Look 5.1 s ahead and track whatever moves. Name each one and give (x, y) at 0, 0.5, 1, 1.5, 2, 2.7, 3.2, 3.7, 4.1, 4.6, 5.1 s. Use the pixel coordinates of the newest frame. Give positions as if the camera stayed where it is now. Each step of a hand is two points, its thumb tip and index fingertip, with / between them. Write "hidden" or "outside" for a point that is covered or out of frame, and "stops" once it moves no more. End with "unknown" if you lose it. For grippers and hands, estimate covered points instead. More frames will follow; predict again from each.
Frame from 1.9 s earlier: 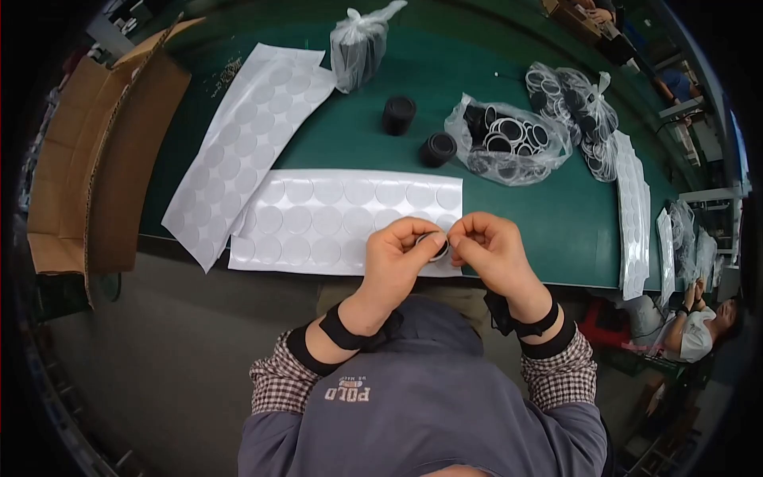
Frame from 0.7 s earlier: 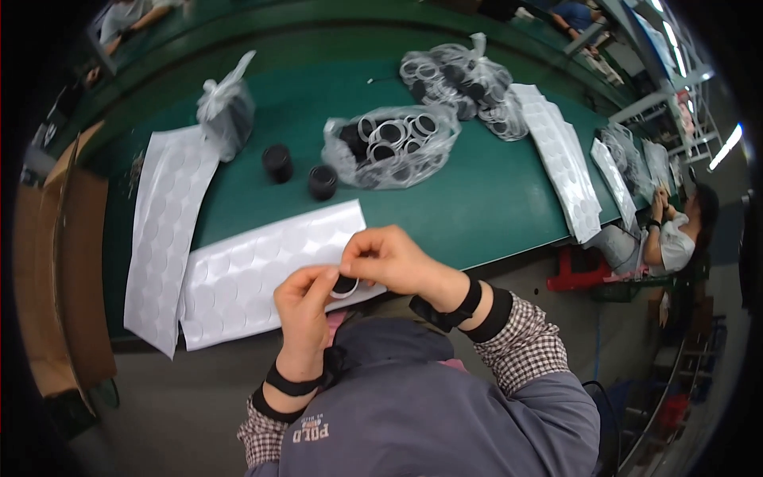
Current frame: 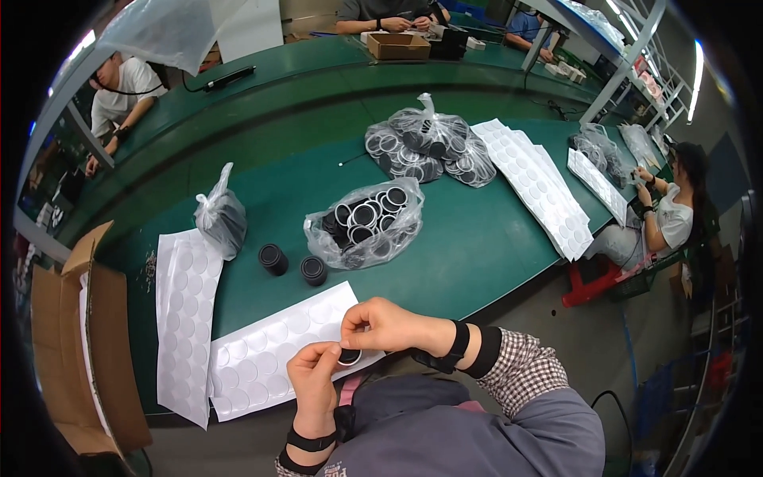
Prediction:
black round cap with white ring: (348, 354) (358, 353) (367, 358) (358, 351) (357, 344) (352, 341) (349, 339) (351, 338) (343, 335) (354, 340) (337, 335)
left hand: (334, 348)/(338, 346) (345, 349)/(349, 347) (353, 350)/(359, 351) (342, 346)/(350, 344) (341, 345)/(348, 345) (342, 353)/(342, 340) (345, 353)/(332, 334) (344, 352)/(332, 335) (344, 349)/(326, 327) (357, 356)/(341, 328) (341, 350)/(322, 329)
right hand: (343, 345)/(350, 343) (356, 340)/(357, 343) (368, 345)/(368, 346) (362, 338)/(361, 340) (363, 329)/(359, 332) (363, 331)/(357, 325) (362, 347)/(350, 328) (357, 353)/(344, 326) (358, 339)/(345, 319) (363, 325)/(358, 330) (354, 344)/(342, 323)

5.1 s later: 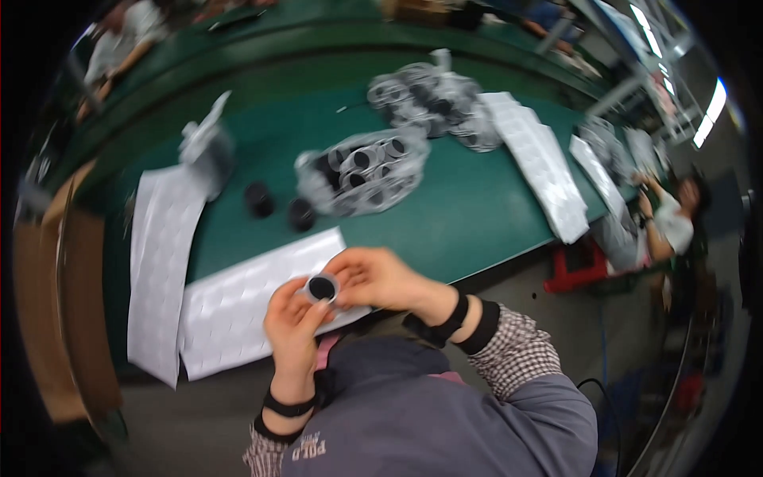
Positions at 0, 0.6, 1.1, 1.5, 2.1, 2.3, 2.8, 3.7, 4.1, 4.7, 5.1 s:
black round cap with white ring: (321, 287) (327, 285) (338, 288) (384, 172) hidden hidden hidden hidden hidden hidden hidden
black round cap: (302, 211) (302, 211) (302, 211) (302, 211) hidden hidden hidden (268, 282) (272, 295) (305, 297) (305, 287)
white sheet of ring stickers: (267, 303) (267, 303) (267, 303) (267, 303) (267, 303) (267, 303) (267, 303) (268, 296) (271, 309) (287, 306) (292, 297)
left hand: (324, 304)/(304, 280) (329, 302)/(311, 276) (347, 301)/(323, 270) (336, 307)/(332, 289) (298, 276)/(270, 237) (306, 261)/(273, 222) (297, 252)/(269, 219) (258, 283)/(267, 271) (256, 293)/(263, 278) (288, 298)/(298, 289) (292, 288)/(296, 280)
right hand: (339, 298)/(327, 274) (346, 288)/(332, 274) (359, 288)/(342, 268) (394, 173)/(397, 162) (291, 225)/(297, 208) (289, 228)/(291, 212) (290, 229)/(291, 212) (325, 307)/(324, 284) (353, 330)/(332, 295) (368, 309)/(359, 284) (372, 290)/(365, 271)

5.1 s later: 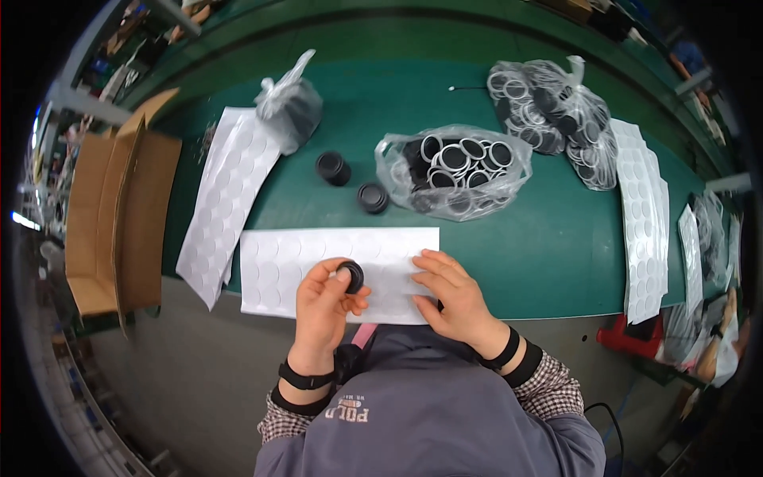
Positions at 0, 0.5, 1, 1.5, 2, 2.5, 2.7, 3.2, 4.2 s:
black round cap: (349, 277) (351, 274) (335, 295) (353, 305) (364, 304) (393, 312) (414, 329) (417, 326) hidden
left hand: (336, 275)/(343, 266) (360, 282)/(358, 273) (337, 301)/(337, 296) (347, 308)/(353, 296) (356, 310)/(360, 302) (379, 320)/(382, 314) (406, 334)/(408, 328) stops
right hand: (415, 298)/(414, 278) (425, 285)/(430, 276) (426, 281)/(429, 271) (435, 287)/(432, 271) (444, 275)/(446, 269) (436, 296)/(438, 289) stops

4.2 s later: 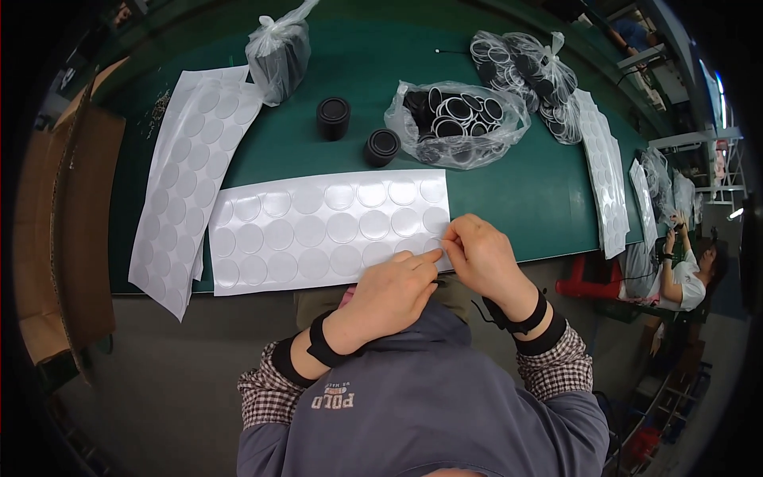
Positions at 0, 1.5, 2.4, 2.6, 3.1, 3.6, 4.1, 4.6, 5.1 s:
left hand: (434, 288)/(433, 280) (415, 246)/(426, 241) (403, 232)/(424, 228) (405, 233)/(425, 228) (403, 235)/(422, 228) (404, 236)/(418, 230) (404, 238)/(418, 234) (420, 247)/(424, 243) (418, 252)/(423, 246)
right hand: (453, 243)/(459, 241) (445, 238)/(443, 243) (445, 225)/(444, 232) (444, 225)/(443, 233) (440, 229)/(438, 235) (434, 232)/(433, 237) (433, 235)/(434, 238) (434, 243)/(437, 245) (445, 237)/(440, 240)

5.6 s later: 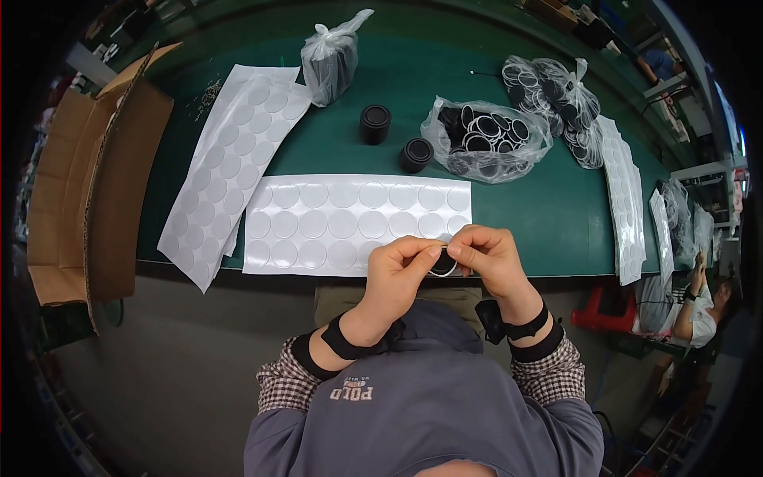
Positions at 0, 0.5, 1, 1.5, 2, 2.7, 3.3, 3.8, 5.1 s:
black round cap: (442, 261) (453, 253) (428, 242) (441, 243) (440, 240) (442, 240) (442, 234) (443, 246) (429, 248)
white ring sticker: (442, 262) (452, 254) (427, 243) (440, 244) (440, 241) (442, 240) (442, 234) (443, 246) (429, 248)
left hand: (435, 250)/(443, 247) (437, 247)/(441, 250) (405, 236)/(412, 234) (418, 246)/(424, 242) (426, 252)/(424, 234) (430, 254)/(419, 228) (431, 253)/(418, 224) (434, 262)/(427, 228) (418, 237)/(425, 245)
right hand: (451, 246)/(451, 253) (466, 237)/(458, 242) (444, 232)/(434, 237) (457, 244)/(446, 236) (458, 243)/(451, 227) (448, 255)/(446, 228) (450, 250)/(445, 225) (459, 240)/(450, 236) (439, 255)/(436, 240)

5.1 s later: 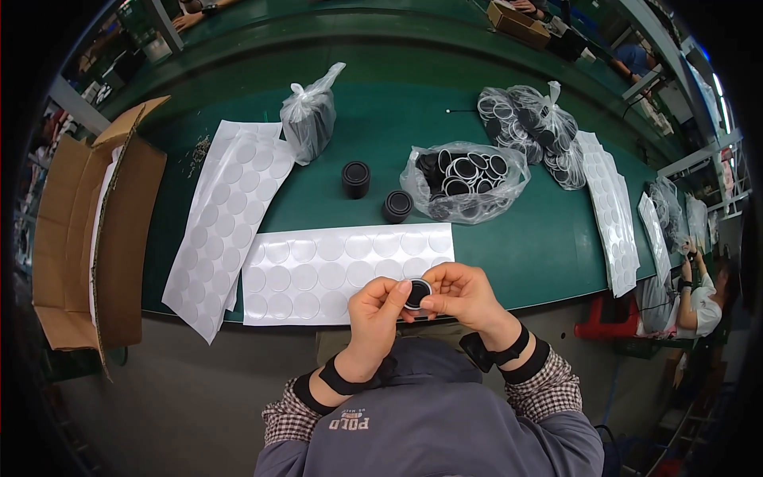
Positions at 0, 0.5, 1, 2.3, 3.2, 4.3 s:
black round cap: (416, 293) (415, 286) (452, 227) hidden hidden hidden
black round cap: (398, 202) (398, 202) (398, 202) (399, 200) (404, 316) (412, 325)
white ring sticker: (416, 293) (415, 286) (452, 227) hidden hidden hidden
left hand: (404, 285)/(411, 292) (404, 284)/(406, 288) (407, 282)/(412, 266) (395, 243)/(374, 207) (408, 320)/(407, 317) (409, 331)/(407, 327)
right hand: (426, 299)/(422, 286) (418, 298)/(414, 277) (460, 221)/(456, 217) (413, 198)/(417, 196) (433, 287)/(439, 282) (433, 289)/(437, 286)

